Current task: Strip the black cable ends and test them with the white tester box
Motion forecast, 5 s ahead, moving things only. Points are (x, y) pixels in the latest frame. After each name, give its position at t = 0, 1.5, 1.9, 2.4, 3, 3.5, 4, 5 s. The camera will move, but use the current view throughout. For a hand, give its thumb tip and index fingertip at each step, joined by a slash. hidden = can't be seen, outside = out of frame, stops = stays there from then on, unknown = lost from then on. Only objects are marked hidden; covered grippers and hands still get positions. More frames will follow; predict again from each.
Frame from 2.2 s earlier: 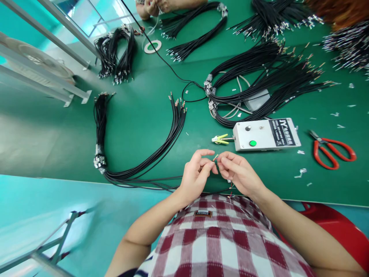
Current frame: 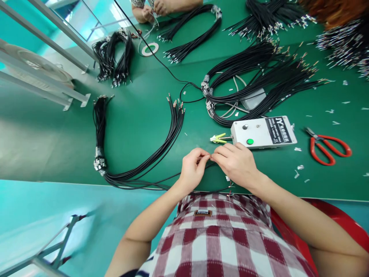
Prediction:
black cable: (168, 178) (168, 178) (168, 178) (179, 183) hidden hidden hidden hidden
black cable: (168, 178) (168, 168) (169, 180) (180, 175) (161, 187) hidden hidden hidden
black cable: hidden hidden hidden (153, 169) (163, 177) (167, 179) (168, 178) (168, 182)
left hand: (210, 155)/(209, 159) (207, 139)/(208, 141) (213, 160)/(215, 161) (184, 144)/(186, 145) (218, 154)/(217, 155) (220, 160)/(219, 164) (221, 160)/(219, 165) (216, 154)/(214, 157)
right hand: (214, 157)/(217, 159) (257, 155)/(252, 153) (254, 158)/(253, 157) (215, 167)/(207, 161) (215, 188)/(215, 192) (222, 157)/(224, 159) (225, 157)/(223, 160) (219, 157)/(218, 162)

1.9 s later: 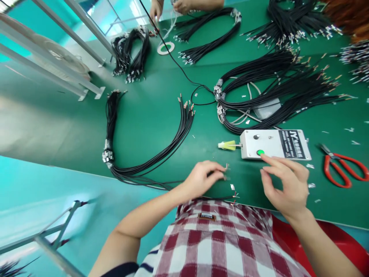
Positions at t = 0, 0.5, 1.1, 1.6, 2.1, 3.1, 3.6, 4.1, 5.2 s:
black cable: (174, 183) (185, 186) hidden hidden hidden hidden hidden hidden hidden
black cable: (174, 182) (186, 178) (165, 188) hidden hidden hidden hidden hidden hidden
black cable: hidden (159, 168) (170, 178) (172, 180) (173, 180) (172, 183) (172, 184) (173, 183) (167, 183)
left hand: (220, 167)/(222, 168) (191, 147)/(193, 148) (226, 162)/(226, 162) (229, 169)/(227, 172) (229, 169)/(226, 173) (225, 162)/(222, 165) (225, 161)/(224, 162) (225, 163)/(222, 164) (218, 153)/(212, 157)
right hand: (263, 170)/(263, 170) (221, 174)/(214, 168) (219, 196)/(219, 199) (231, 167)/(232, 168) (234, 166)/(231, 168) (228, 166)/(225, 170) (222, 168)/(222, 169) (224, 166)/(225, 170) (232, 154)/(235, 154)

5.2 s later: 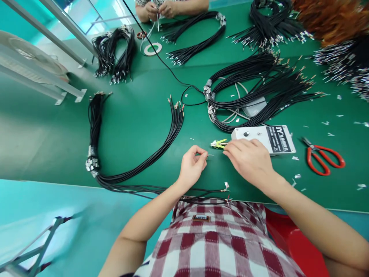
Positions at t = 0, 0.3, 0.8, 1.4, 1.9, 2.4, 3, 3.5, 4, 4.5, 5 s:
black cable: (160, 187) (156, 185) (155, 185) (154, 185) (168, 193) (177, 186) (179, 196) hidden hidden hidden hidden
black cable: hidden hidden hidden hidden hidden (147, 161) (156, 171) (170, 176) (172, 176) (171, 179) (170, 179)
left hand: (211, 152)/(205, 156) (210, 143)/(203, 147) (209, 141)/(207, 144) (211, 143)/(206, 145) (225, 178)/(226, 182) (171, 137)/(171, 139) (211, 148)/(212, 145) (230, 172)/(231, 173) (229, 171)/(228, 173) (226, 168)/(227, 170) (225, 167)/(226, 170)
right hand: (224, 152)/(227, 152) (225, 141)/(224, 145) (224, 141)/(225, 146) (254, 160)/(252, 159) (247, 170)/(244, 170) (240, 172)/(236, 170) (215, 202)/(222, 209) (238, 162)/(233, 162) (235, 168)/(234, 166) (234, 173)/(232, 171) (230, 165)/(230, 164)

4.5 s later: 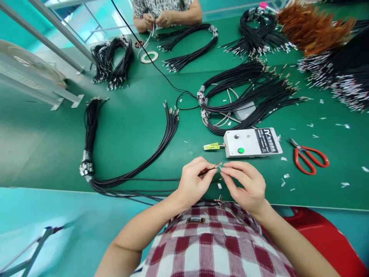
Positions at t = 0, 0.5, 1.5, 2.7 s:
left hand: (217, 169)/(217, 171) (215, 168)/(216, 171) (214, 166)/(215, 169) (213, 172)/(209, 169)
right hand: (224, 174)/(221, 172) (219, 166)/(220, 165) (219, 168)/(219, 171) (213, 172)/(215, 175)

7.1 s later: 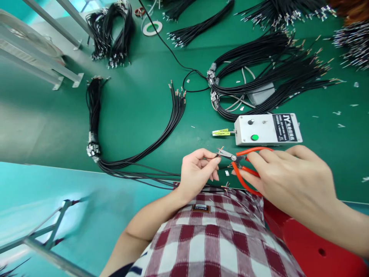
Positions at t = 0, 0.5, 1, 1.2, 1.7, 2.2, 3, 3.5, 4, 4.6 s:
red-handled scissors: (245, 164) (247, 170) (343, 152) (349, 156) stops
black cable: (164, 174) (164, 175) (163, 170) (165, 170) (167, 166) (165, 170) (156, 172) stops
left hand: (224, 158)/(215, 161) (221, 156)/(217, 160) (221, 149)/(221, 153) (225, 151)/(221, 156) (231, 154)/(231, 148) (217, 148)/(215, 152) (209, 137)/(205, 142) (208, 131)/(207, 134) (210, 130)/(209, 133) (207, 133)/(206, 135)
right hand: (244, 164)/(259, 168) (246, 164)/(261, 173) (323, 155)/(316, 140) (225, 158)/(227, 143) (221, 152)/(222, 154) (221, 151)/(217, 154) (225, 133)/(227, 131) (227, 127)/(227, 133) (224, 131)/(226, 131) (258, 148)/(255, 149)

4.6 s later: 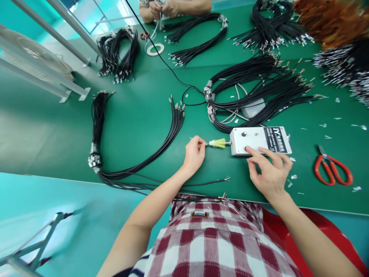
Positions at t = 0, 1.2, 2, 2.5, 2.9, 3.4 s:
black cable: (155, 180) (179, 181) hidden hidden hidden hidden
black cable: hidden (148, 167) (167, 172) (167, 176) stops
left hand: (204, 144)/(204, 146) (191, 147)/(190, 142) (221, 169)/(221, 173) (222, 166)/(219, 170) (219, 165)/(220, 163) (216, 162)/(214, 165)
right hand: (252, 159)/(249, 160) (213, 179)/(213, 174) (229, 165)/(226, 165) (228, 165)/(226, 169) (219, 167)/(220, 167) (217, 167)/(219, 171)

